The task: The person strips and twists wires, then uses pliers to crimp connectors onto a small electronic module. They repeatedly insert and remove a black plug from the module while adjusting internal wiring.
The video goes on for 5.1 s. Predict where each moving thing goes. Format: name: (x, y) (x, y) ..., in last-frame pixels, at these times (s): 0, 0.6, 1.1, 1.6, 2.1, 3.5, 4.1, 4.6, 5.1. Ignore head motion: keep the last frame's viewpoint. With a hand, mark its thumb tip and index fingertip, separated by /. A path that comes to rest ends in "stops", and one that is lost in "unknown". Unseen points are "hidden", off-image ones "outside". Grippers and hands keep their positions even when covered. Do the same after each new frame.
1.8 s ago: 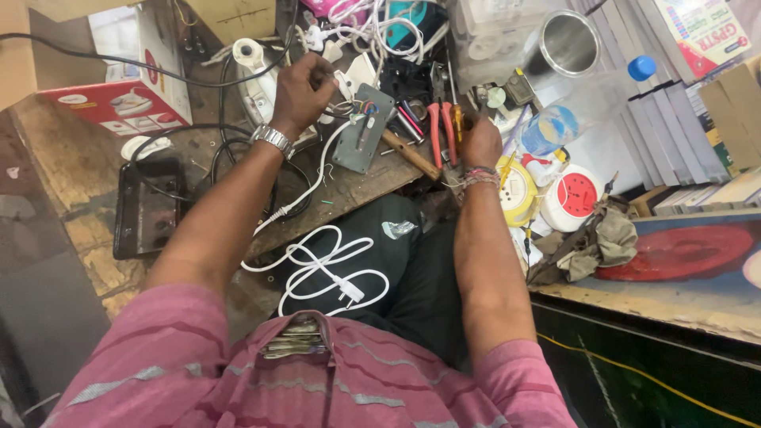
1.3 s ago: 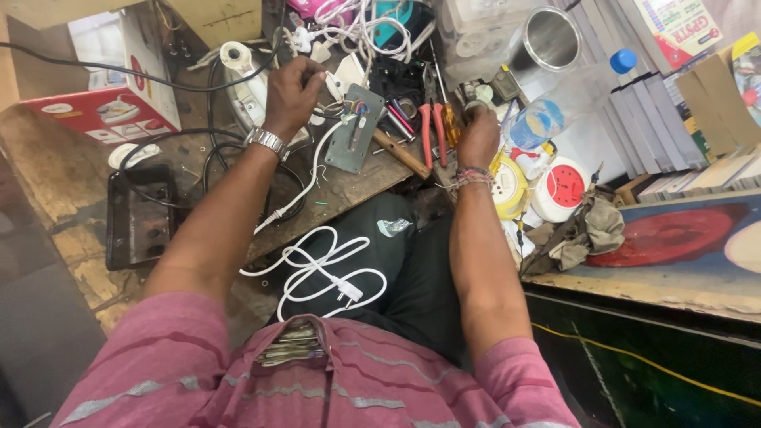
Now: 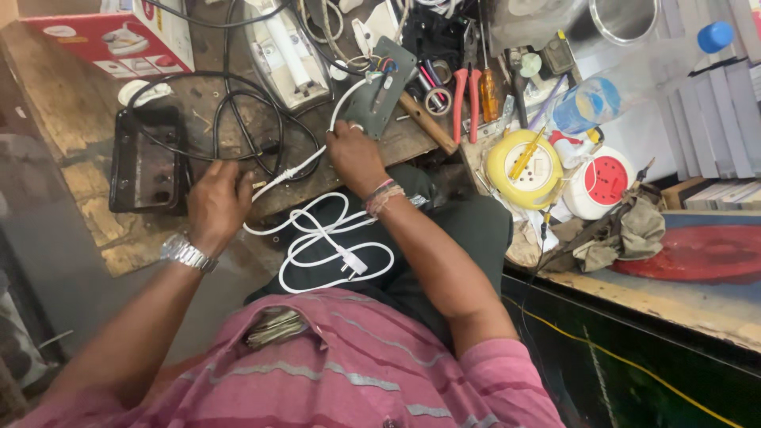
black plug with black cord: (271, 151) (265, 150) (314, 91) (335, 103) (347, 112) (356, 125) (354, 124) (350, 120) (341, 112)
small white wire loop: (354, 127) (355, 134) (370, 98) (375, 94) (368, 108) (371, 109) (368, 106) (367, 104) (362, 105)
left hand: (251, 172)/(239, 172) (265, 158)/(260, 141) (302, 98)/(309, 84) (322, 100)/(333, 95) (338, 108)/(346, 104) (346, 120)/(353, 119) (344, 120)/(349, 120) (336, 115)/(343, 117) (328, 107)/(337, 106)
right hand: (335, 149)/(331, 142) (358, 146)/(351, 123) (381, 104)/(376, 89) (386, 98)/(387, 88) (376, 110)/(371, 98) (372, 105)/(373, 94) (371, 103)/(373, 94) (371, 103)/(373, 93) (365, 108)/(366, 95)

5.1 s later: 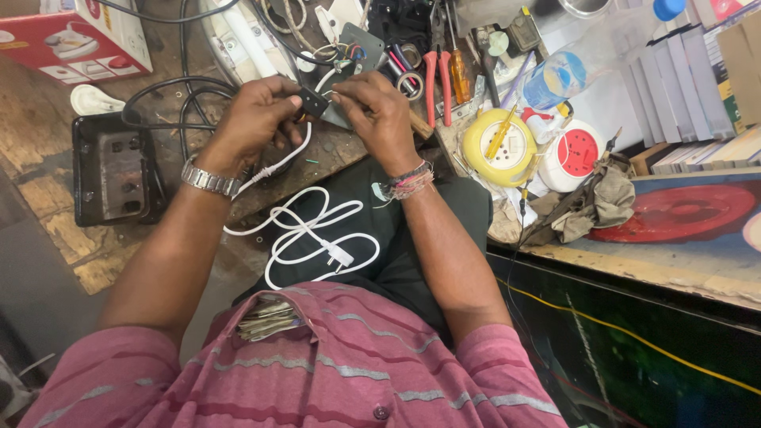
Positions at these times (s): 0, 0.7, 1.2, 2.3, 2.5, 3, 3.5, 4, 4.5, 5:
black plug with black cord: (312, 103) (319, 110) (319, 109) (313, 117) (303, 124) (243, 171) stops
small white wire loop: (332, 95) (331, 96) (329, 99) (326, 108) (318, 111) (379, 89) (429, 71) (473, 55) stops
left hand: (297, 100)/(307, 97) (305, 106)/(311, 106) (307, 109)/(312, 105) (307, 117)/(307, 112) (295, 124)/(292, 119) (231, 136)/(224, 121) (337, 157)/(325, 154) (382, 204)/(393, 188) (425, 189)/(441, 171) (408, 206)/(423, 186)
right hand: (336, 98)/(335, 85) (335, 96)/(335, 85) (333, 101)/(332, 91) (326, 110)/(331, 104) (324, 112)/(329, 105) (412, 86)/(421, 73) (440, 85)/(443, 75) (427, 68)/(422, 67) (411, 68)/(416, 57) (406, 66)/(412, 56)

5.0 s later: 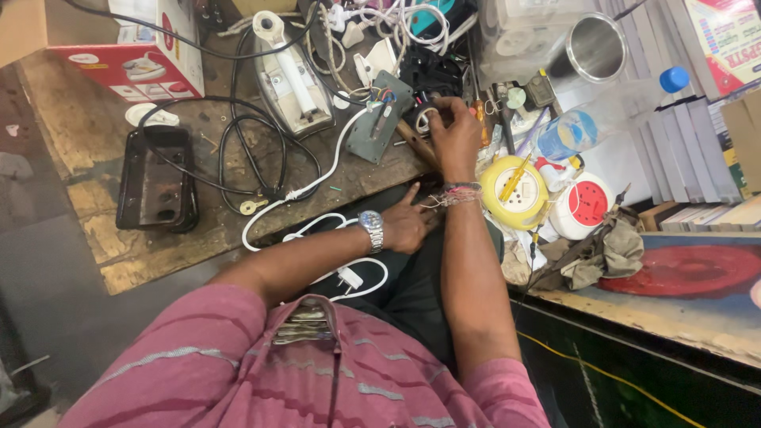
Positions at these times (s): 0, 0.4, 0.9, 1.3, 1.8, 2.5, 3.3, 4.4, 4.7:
roll of black electrical tape: (427, 121) (401, 124) (371, 115) (366, 116) (371, 122) (362, 131) (353, 124) (354, 132) (352, 131)
left hand: (422, 239)/(437, 221) (410, 187)/(419, 171) (366, 135)/(367, 118) (363, 139)/(363, 123) (360, 139)/(366, 123) (346, 117)/(355, 127) (335, 113)/(354, 112) (349, 111)/(350, 129) (351, 112)/(350, 125)
right hand: (432, 111)/(438, 103) (407, 123)/(420, 115) (400, 119)/(393, 106) (382, 132)/(382, 106) (387, 132)/(389, 108) (382, 133)/(389, 129) (373, 137)/(375, 116) (374, 137)/(377, 133) (369, 138)/(370, 116)

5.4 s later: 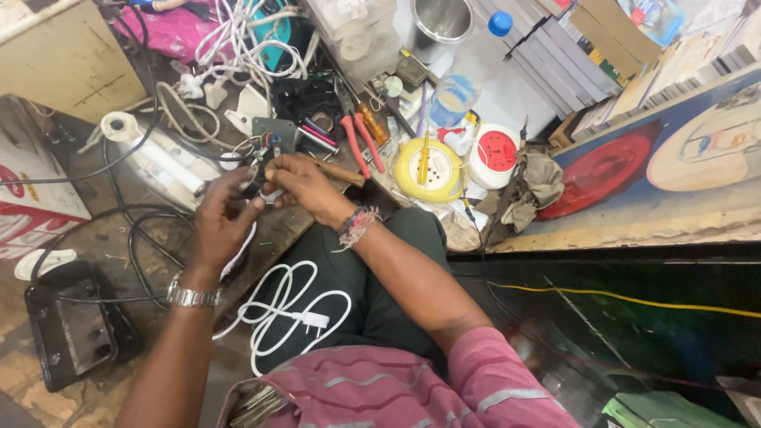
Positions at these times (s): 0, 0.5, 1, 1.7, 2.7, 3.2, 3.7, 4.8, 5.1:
roll of black electrical tape: (252, 184) (246, 183) (246, 199) (204, 184) (219, 183) (209, 178) hidden hidden hidden
strip of black tape: hidden hidden hidden (245, 170) (239, 184) (243, 183) hidden (315, 115) (317, 117)
left hand: (257, 202)/(245, 178) (246, 191)/(240, 191) (241, 211)/(236, 211) (212, 187)/(205, 188) (222, 198)/(221, 189) (213, 188)/(215, 177) (246, 192)/(226, 187) (258, 230)/(245, 191) (260, 197)/(251, 184)
right hand: (270, 173)/(266, 178) (261, 179)/(264, 167) (276, 162)/(271, 164) (296, 151)/(290, 153) (255, 194)/(254, 180) (257, 192)/(254, 183) (254, 199)/(250, 150) (316, 128)/(320, 101) (318, 135)/(316, 103)

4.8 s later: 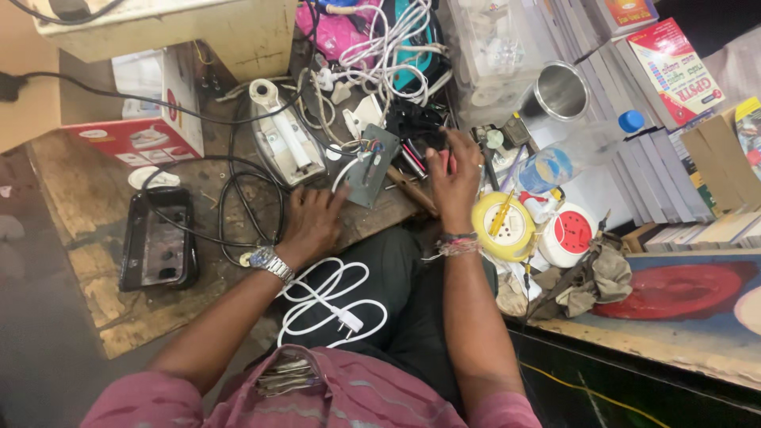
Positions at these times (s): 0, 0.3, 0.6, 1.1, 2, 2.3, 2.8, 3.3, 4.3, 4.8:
grey plate module with coloured wires: (370, 165) (370, 165) (372, 165) (370, 167) (369, 178) (367, 180) (361, 189) (364, 184) (375, 176) (374, 176)
strip of black tape: (435, 140) (431, 143) (413, 126) (401, 119) (389, 127) stops
left hand: (337, 220)/(342, 182) (357, 192)/(354, 179) (364, 153)/(354, 137) (353, 146)/(356, 143) (363, 158)/(354, 149) (367, 163)/(370, 148) (362, 153)/(368, 154) (371, 152)/(372, 157) (371, 161)/(367, 161) (370, 157)/(365, 153)
right hand: (430, 152)/(445, 131) (424, 158)/(437, 130) (401, 156)/(425, 116) (388, 149)/(414, 106) (378, 152)/(395, 113) (374, 153)/(390, 120) (381, 146)/(401, 119) (383, 155)/(392, 116) (381, 153)/(396, 112) (375, 153)/(395, 117)

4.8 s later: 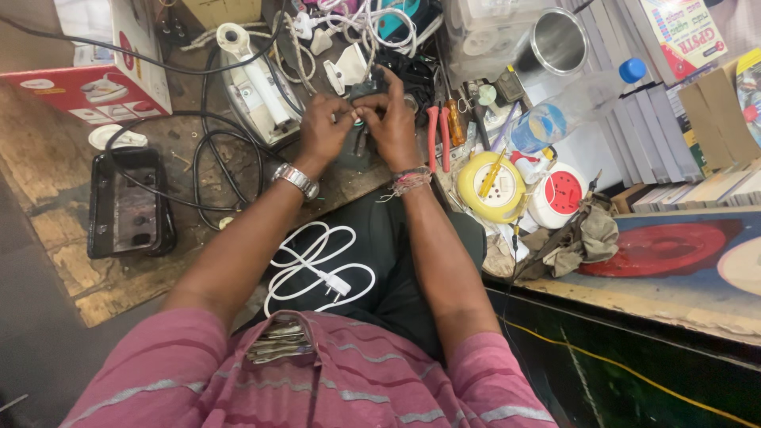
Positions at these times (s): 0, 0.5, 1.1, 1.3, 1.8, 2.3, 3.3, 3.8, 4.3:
strip of black tape: (375, 78) (368, 88) (363, 99) (361, 97) (356, 97) (365, 107) (352, 115) stops
right hand: (360, 108)/(381, 67) (356, 107)/(373, 76) (366, 115)/(366, 93) (365, 116)/(365, 79) (362, 120)/(354, 73) (368, 105)/(382, 73) (352, 115)/(358, 111) (351, 125)/(367, 119) (360, 107)/(371, 118)

